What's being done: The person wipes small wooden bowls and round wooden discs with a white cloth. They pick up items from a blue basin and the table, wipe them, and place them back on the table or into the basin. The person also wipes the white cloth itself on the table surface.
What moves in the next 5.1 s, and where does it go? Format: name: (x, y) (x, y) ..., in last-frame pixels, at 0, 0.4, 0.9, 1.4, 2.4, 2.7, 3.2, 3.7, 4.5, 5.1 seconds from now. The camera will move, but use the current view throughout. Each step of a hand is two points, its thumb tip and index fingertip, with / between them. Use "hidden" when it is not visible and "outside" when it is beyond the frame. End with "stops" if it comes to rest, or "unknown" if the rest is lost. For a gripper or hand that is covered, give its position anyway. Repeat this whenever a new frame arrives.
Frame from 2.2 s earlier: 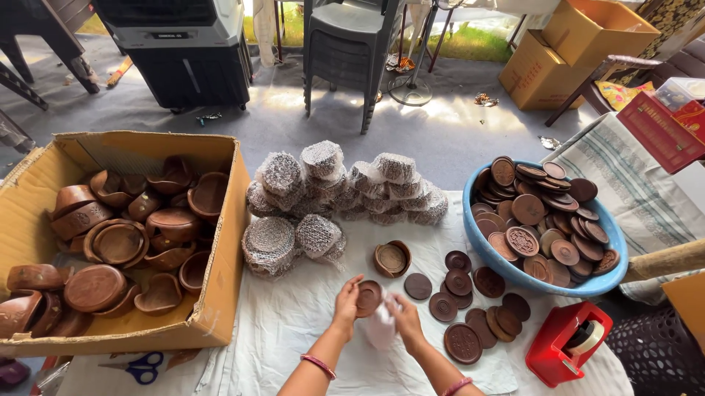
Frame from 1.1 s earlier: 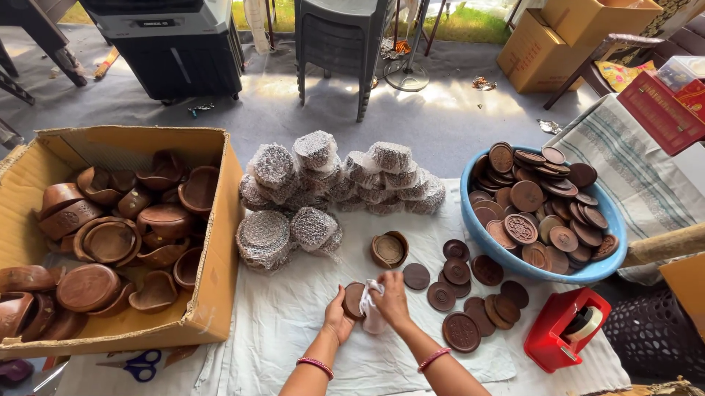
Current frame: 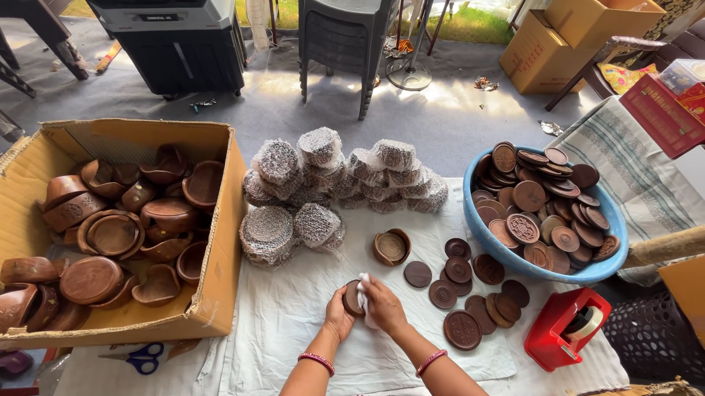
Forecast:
white cloth: (367, 301) (381, 276) (371, 275) (392, 309) stops
ringed wooden disc: (355, 297) (370, 292) (368, 280) (366, 267) (392, 242) (393, 237) (390, 243) (388, 244) (383, 253) (404, 238)
left hand: (343, 287)/(357, 284) (361, 276)/(376, 272) (353, 256)/(380, 260) (343, 254)/(353, 250) (392, 279)/(380, 249) (389, 274)/(386, 241) (386, 275)/(386, 244) (386, 276)/(391, 245) (389, 270)/(379, 234) (393, 275)/(381, 231)
right hand: (364, 300)/(358, 286) (373, 283)/(380, 264) (363, 292)/(365, 273) (376, 281)/(375, 266) (399, 256)/(393, 249) (402, 258)/(395, 252) (401, 234)/(404, 226) (399, 235)/(405, 238) (390, 274)/(384, 236) (406, 245)/(406, 243)

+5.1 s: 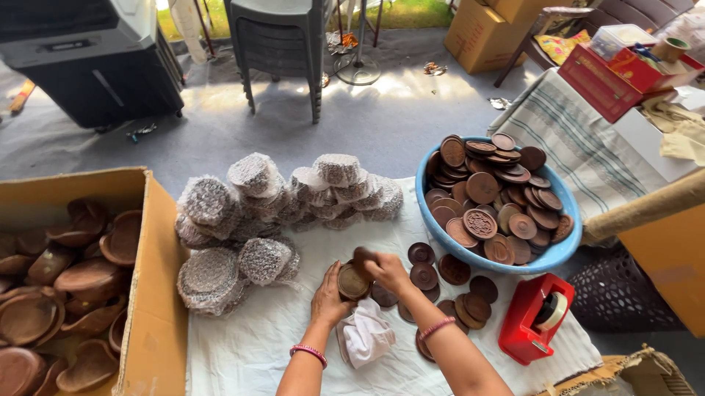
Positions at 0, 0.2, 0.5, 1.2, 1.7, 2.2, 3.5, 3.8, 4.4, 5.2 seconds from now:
ringed wooden disc: (365, 261) (390, 272) stops
flower-carved wooden disc: (479, 223) (479, 223) (479, 223) (351, 283) (351, 285) (348, 277) (401, 264) stops
large plain wooden disc: hidden hidden hidden hidden hidden hidden hidden hidden (445, 240) (403, 300)
left hand: (357, 306)/(338, 260) (357, 307)/(335, 261) (353, 312)/(332, 267) (333, 323)/(328, 302) (341, 318)/(330, 288) (346, 300)/(332, 272) (349, 315)/(334, 274) (348, 317)/(332, 274) (343, 320)/(326, 279) (353, 323)/(351, 309)
right hand: (366, 271)/(367, 268) (393, 284)/(392, 269) (446, 238)/(456, 227) (364, 300)/(350, 266) (359, 305)/(344, 271) (358, 290)/(353, 279) (444, 220)/(446, 182) (440, 230)/(433, 184) (431, 249)/(449, 231) (408, 297)/(409, 289)

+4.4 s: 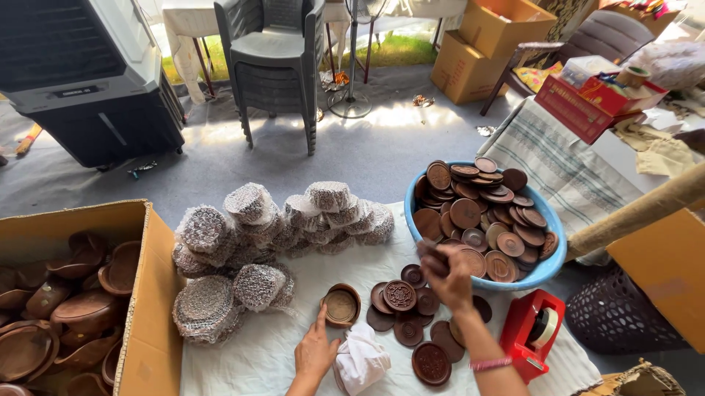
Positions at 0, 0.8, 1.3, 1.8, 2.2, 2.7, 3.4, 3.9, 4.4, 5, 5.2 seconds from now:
white cloth: (360, 359) (360, 359) (360, 359) (360, 359) (360, 359) (360, 359) (354, 366) (331, 348) (329, 348) (328, 354) (328, 367)
large dark engraved wooden disc: (431, 363) (431, 363) (431, 363) (431, 363) (431, 361) (443, 326) (440, 342) stops
small wooden disc with knob: hidden hidden (339, 347) (349, 357) (392, 330) (397, 327) (305, 370) (315, 373) (318, 374) hidden hidden
large plain wooden disc: (434, 260) (397, 321) (403, 314) (414, 298) (418, 303) stops
left hand: (338, 343)/(321, 302) (347, 344)/(345, 331) (337, 341)/(338, 337) (351, 353)/(349, 347) (389, 343)/(372, 307) (386, 368)/(381, 347) (289, 349)/(309, 340) (289, 350)/(324, 343) (299, 353)/(326, 348) (307, 357)/(325, 354) (308, 357)/(323, 353)
right hand: (421, 269)/(437, 250) (401, 317)/(401, 309) (413, 301)/(418, 294) (398, 317)/(399, 300) (426, 378)/(441, 337) (426, 328)/(432, 311) (357, 367)/(355, 344) (328, 377)/(317, 360) (323, 381)/(316, 365) (318, 390)/(312, 377) (322, 381)/(315, 370)

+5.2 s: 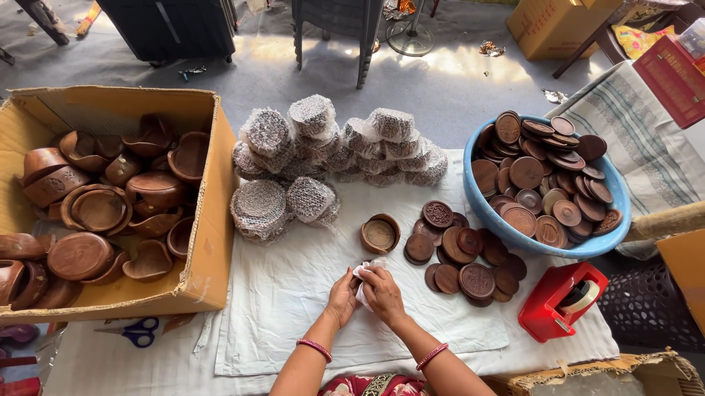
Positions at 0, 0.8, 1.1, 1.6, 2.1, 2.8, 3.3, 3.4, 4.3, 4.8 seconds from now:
white cloth: (366, 279) (374, 275) (371, 265) (369, 274) (372, 285) (373, 277) (371, 271) (379, 276) (377, 258) (375, 245)
small wooden disc with knob: hidden (361, 273) (355, 274) (359, 273) (362, 275) (360, 275) (359, 275) (360, 276) (356, 263) (361, 249)
left hand: (349, 267)/(363, 268) (359, 275)/(361, 273) (346, 265)/(361, 267) (348, 267)/(360, 266) (348, 259)/(360, 262) (349, 261)/(361, 264) (348, 261)/(360, 264) (348, 262)/(360, 263) (351, 260)/(361, 262) (352, 239)/(369, 237)
right hand: (362, 288)/(357, 277) (376, 279)/(373, 268) (359, 285)/(355, 274) (363, 291)/(358, 279) (372, 281)/(371, 271) (372, 281)/(370, 269) (374, 276)/(369, 265) (380, 286)/(373, 274) (370, 266)/(367, 257) (369, 244)/(367, 234)

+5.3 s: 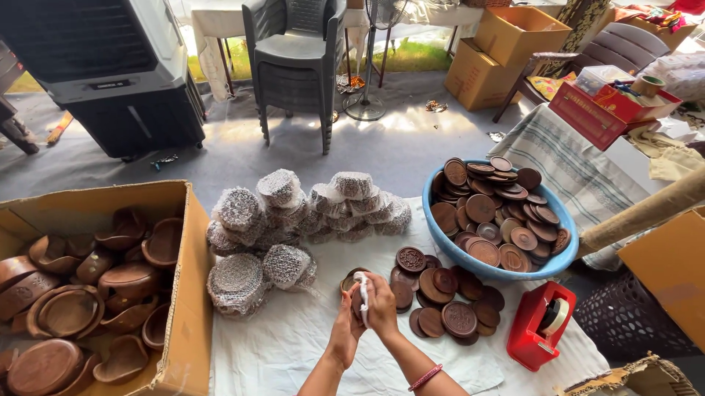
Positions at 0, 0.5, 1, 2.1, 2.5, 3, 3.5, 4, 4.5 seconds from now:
white cloth: (361, 294) (365, 290) (378, 291) (387, 307) (367, 316) (353, 321) (358, 322) (363, 328) (353, 333)
small wooden disc with knob: (357, 305) (358, 306) (365, 320) (357, 283) stops
small plain wooden disc: (400, 294) (400, 294) hidden (374, 303) (358, 309) (343, 311) (349, 313) (353, 317) (344, 312)
left hand: (341, 293)/(358, 283) (341, 295)/(360, 283) (351, 297)/(365, 293) (375, 296)/(374, 298) (357, 291)/(355, 303) (340, 298)/(341, 310) (349, 299)/(338, 312) (352, 305)/(353, 311) (319, 296)/(338, 285)
right hand: (366, 284)/(363, 273) (368, 282)/(363, 272) (382, 280)/(383, 270) (385, 288)/(382, 292) (369, 291)/(361, 301) (351, 301)/(346, 310) (358, 300)/(352, 306) (365, 299)/(357, 307) (340, 322)/(349, 303)

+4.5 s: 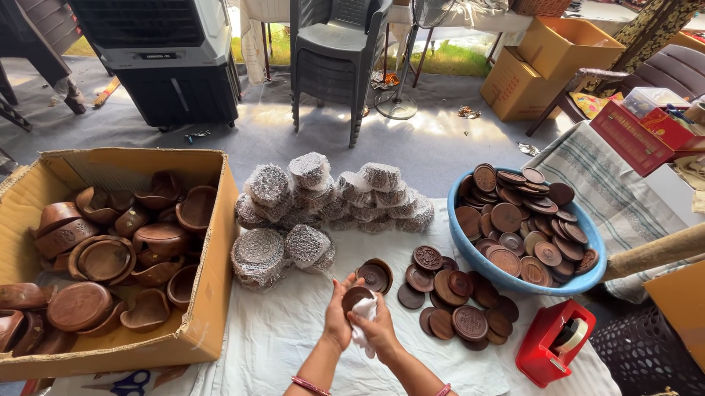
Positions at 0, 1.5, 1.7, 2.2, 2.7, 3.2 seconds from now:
white cloth: (363, 322) (360, 306) (361, 302) (358, 301) (370, 292) (362, 298)
left hand: (335, 281)/(354, 275) (350, 285)/(366, 279) (350, 284)/(369, 280) (341, 278)/(356, 277) (346, 282)/(365, 278) (334, 278)/(360, 278)
right hand: (352, 310)/(363, 293) (365, 310)/(363, 287) (370, 302)/(365, 281) (363, 313)/(355, 294) (365, 306)/(361, 290) (356, 315)/(351, 300)

